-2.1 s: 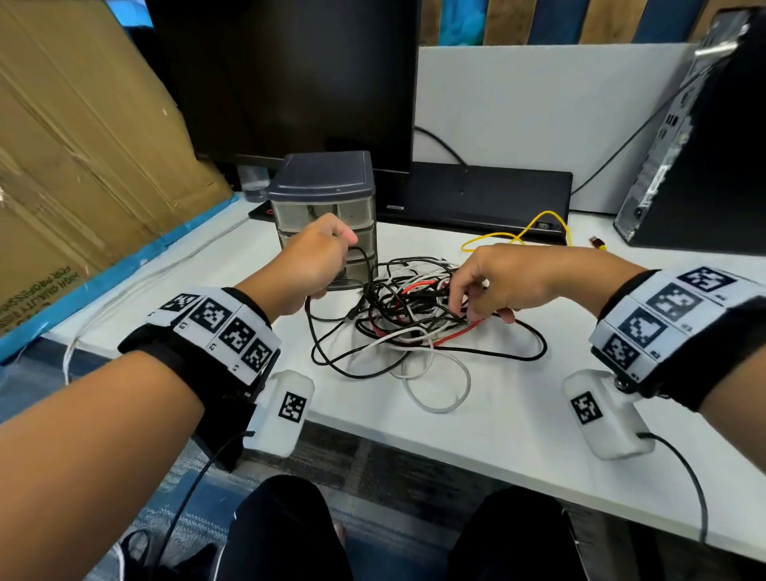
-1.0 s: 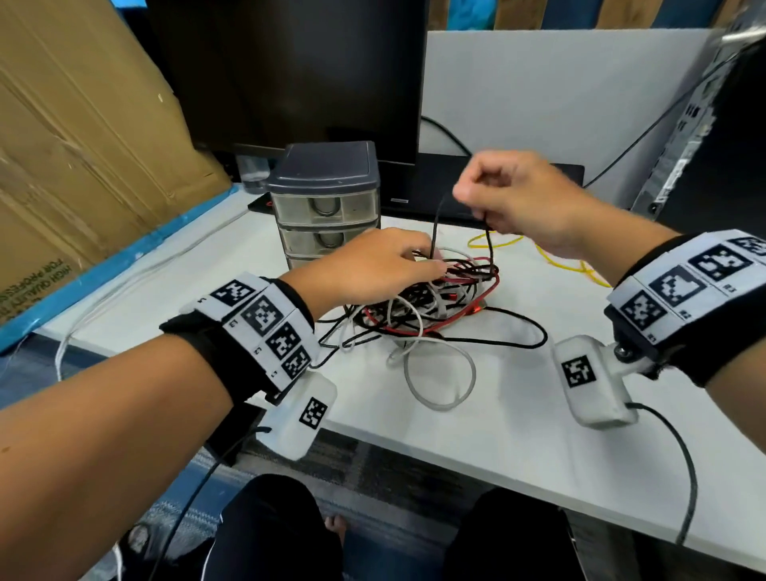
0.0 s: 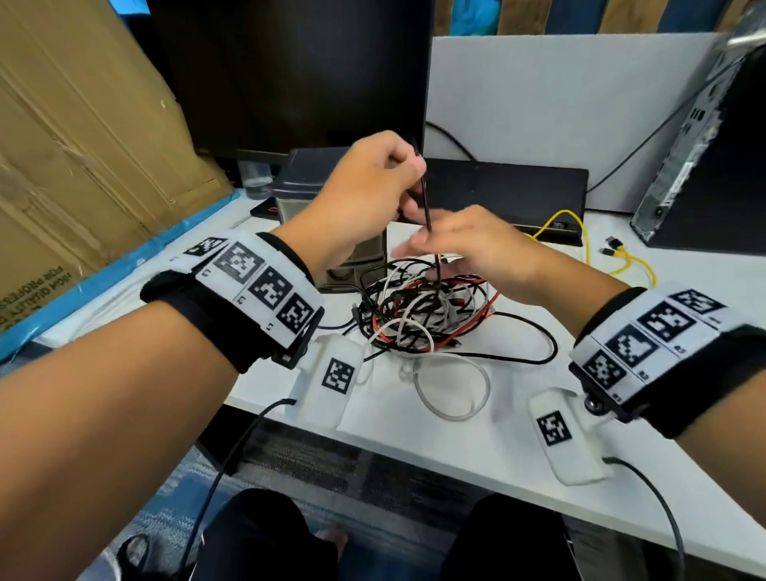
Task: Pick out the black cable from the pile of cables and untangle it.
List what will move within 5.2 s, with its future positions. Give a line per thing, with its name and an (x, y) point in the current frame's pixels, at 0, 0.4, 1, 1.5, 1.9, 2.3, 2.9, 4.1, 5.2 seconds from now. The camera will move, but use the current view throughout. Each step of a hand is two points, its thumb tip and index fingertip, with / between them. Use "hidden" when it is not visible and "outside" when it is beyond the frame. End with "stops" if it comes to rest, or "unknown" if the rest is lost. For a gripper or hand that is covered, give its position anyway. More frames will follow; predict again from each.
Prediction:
tangled bundle of black, white and red cables: (425, 311) (439, 310) (435, 313) (437, 311) (440, 312) (438, 318) (433, 313) (441, 308) (435, 316)
thin black cable: (427, 216) (453, 184) (518, 159) (538, 281) (521, 295) (505, 292) (541, 302) (493, 176) (547, 34)
left hand: (416, 161)/(420, 173) (430, 290)/(440, 298) (423, 280)/(436, 291) (435, 267)/(441, 262) (435, 259)/(413, 307) (430, 302)/(403, 308) (410, 243)/(430, 240) (452, 168)/(448, 188) (399, 225)/(392, 250)
right hand: (408, 240)/(396, 254) (436, 145)/(438, 189) (537, 129)/(544, 161) (531, 241)/(489, 234) (532, 293)/(539, 303) (515, 299)/(522, 307) (518, 271)/(522, 274) (482, 191)/(482, 227) (539, 32)/(579, 1)

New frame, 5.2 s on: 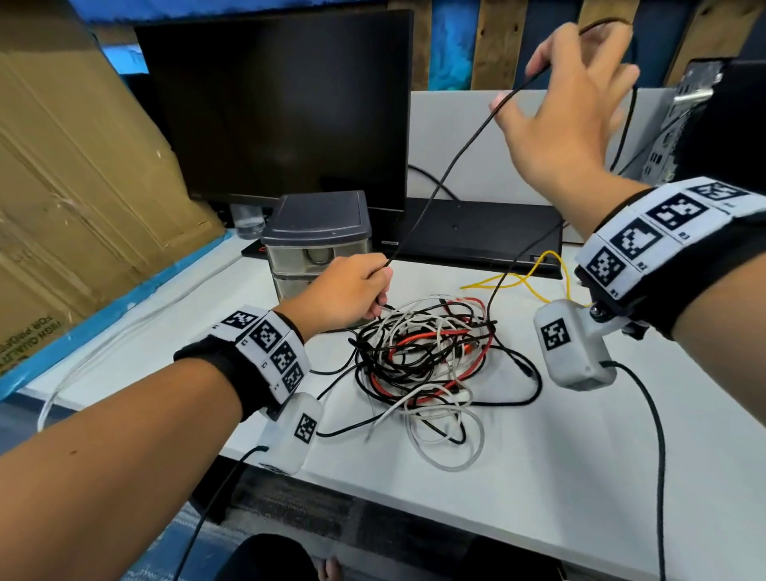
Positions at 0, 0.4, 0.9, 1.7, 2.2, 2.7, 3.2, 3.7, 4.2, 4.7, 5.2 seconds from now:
thin black cable: (509, 102) (491, 268) (467, 282) (493, 224) (512, 356) (504, 330) (494, 318) (416, 254) (436, 255) (470, 194) (454, 132)
left hand: (384, 268)/(378, 291) (386, 256)/(380, 289) (384, 240)/(384, 301) (385, 270)/(377, 315) (368, 322)/(374, 329) (371, 328)/(369, 345) (375, 292)/(387, 301) (373, 214)/(381, 233) (359, 193)/(346, 222) (396, 225)/(406, 244) (402, 190)/(411, 227)
right hand: (502, 100)/(535, 74) (500, 299)/(504, 263) (512, 298)/(507, 301) (510, 226)/(491, 221) (504, 328)/(506, 308) (466, 291)/(463, 317) (469, 314)/(460, 327) (456, 278)/(427, 291) (490, 347)/(490, 331) (476, 216)/(446, 224) (443, 188)/(423, 177)

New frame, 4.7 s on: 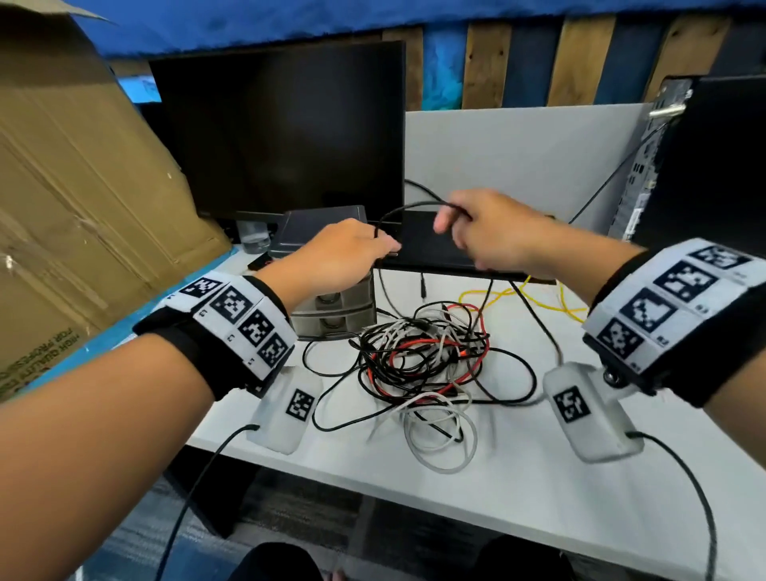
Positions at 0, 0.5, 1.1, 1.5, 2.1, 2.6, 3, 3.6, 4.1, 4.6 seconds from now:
tangled bundle of black, white and red cables: (421, 359) (421, 359) (421, 359) (427, 368) (428, 363) (427, 362) (419, 372) (408, 383) (413, 380) (421, 377)
thin black cable: (449, 206) (430, 169) (462, 210) (511, 154) (510, 293) (507, 277) stops
long black cable: hidden hidden hidden hidden hidden hidden hidden (383, 329) (412, 319) (442, 318)
left hand: (394, 236)/(404, 253) (398, 203)/(407, 237) (382, 258)/(391, 283) (440, 337)/(434, 326) (421, 348)/(432, 340) (413, 353)/(429, 344) (397, 351)/(413, 345) (356, 363)/(361, 348) (359, 364)/(362, 340) (365, 367)/(368, 343)
right hand: (468, 226)/(440, 234) (436, 201)/(417, 191) (472, 189)/(480, 215) (536, 128)/(522, 149) (516, 282)/(515, 297) (458, 277)/(458, 276) (417, 333)/(424, 340) (423, 316)/(426, 343) (440, 299)/(435, 318) (454, 302)/(454, 317)

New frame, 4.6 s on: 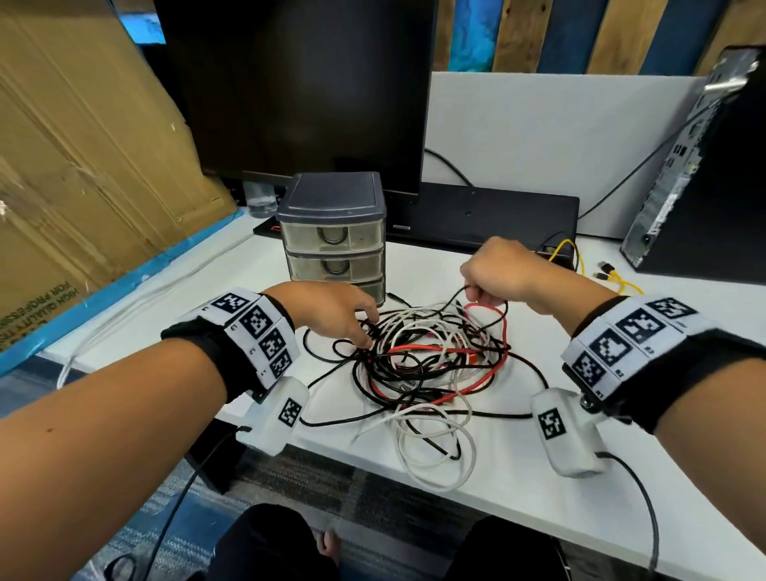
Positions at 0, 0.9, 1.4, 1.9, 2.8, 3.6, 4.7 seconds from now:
tangled bundle of black, white and red cables: (429, 357) (415, 364) (418, 364) (422, 373) (431, 358) (429, 358) (439, 368)
long black cable: (455, 297) (383, 325) (377, 330) (339, 356) (362, 305) (371, 304) (362, 317)
left hand: (371, 342)/(375, 318) (352, 351)/(385, 322) (356, 335)/(384, 318) (335, 359)/(326, 347) (349, 284)/(328, 301) (368, 284)/(354, 306) (346, 285)/(359, 283)
right hand: (469, 281)/(467, 297) (422, 301)/(419, 289) (425, 295)/(406, 293) (375, 370)/(357, 315) (414, 352)/(396, 315) (417, 355)/(390, 323) (442, 360)/(460, 368)

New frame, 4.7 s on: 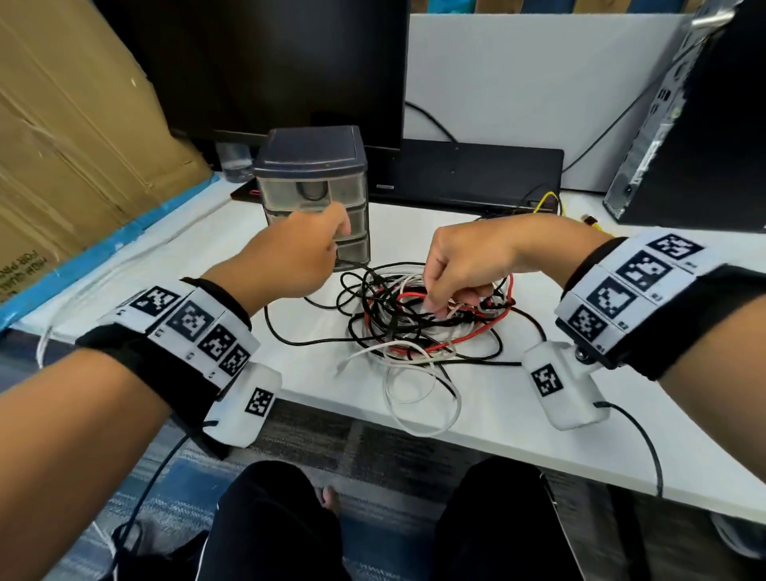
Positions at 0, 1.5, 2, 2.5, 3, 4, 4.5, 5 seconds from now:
tangled bundle of black, white and red cables: (425, 317) (422, 302) (423, 304) (415, 289) (415, 301) stops
long black cable: (347, 273) (407, 264) (389, 237) (427, 100) (356, 135) (399, 183) (369, 248) (375, 263)
left hand: (329, 240)/(342, 238) (413, 292)/(384, 298) (404, 255)/(413, 266) (394, 205)/(381, 245) (355, 12)/(369, 74) (366, 163)/(365, 249) (367, 233)/(377, 256) (383, 243)/(396, 257)
right hand: (428, 309)/(446, 316) (431, 239)/(433, 251) (404, 228)/(412, 247) (468, 175)/(441, 144) (412, 198)/(411, 147) (463, 266)/(463, 312) (443, 291)/(439, 296) (442, 280)/(446, 276)

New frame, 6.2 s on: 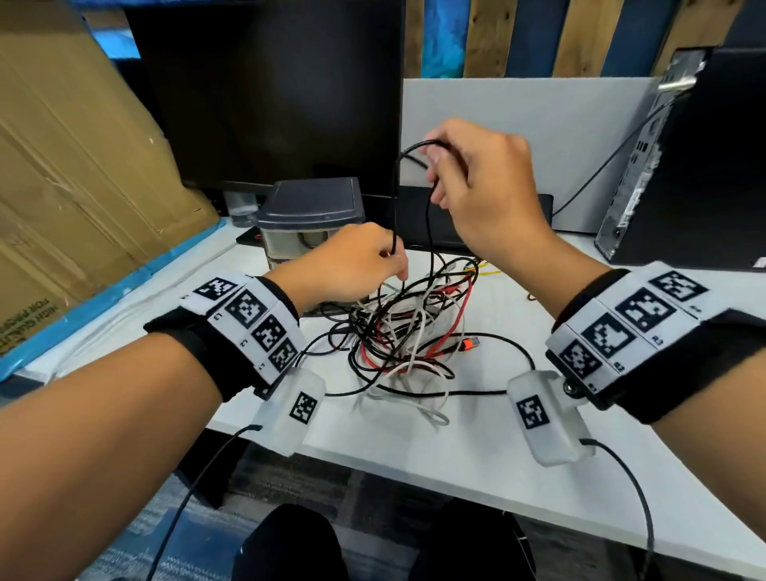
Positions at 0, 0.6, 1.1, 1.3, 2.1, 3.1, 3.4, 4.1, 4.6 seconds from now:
long black cable: (425, 144) (385, 176) (368, 160) (402, 107) outside (387, 259) (394, 252) (395, 256) (405, 196)
left hand: (404, 253)/(408, 273) (396, 192)/(401, 214) (384, 208)/(380, 170) (418, 287)/(433, 283) (387, 299)/(400, 310) (370, 266)/(371, 271) (364, 277)/(364, 284) (351, 296)/(360, 292) (413, 218)/(416, 190)
right hand: (435, 143)/(422, 158) (406, 216)/(402, 222) (408, 241)/(421, 276) (420, 147)/(418, 191) outside/(528, 55) (461, 299)/(451, 308) (458, 296)/(452, 307) (458, 272)/(447, 283) (417, 195)/(417, 198)

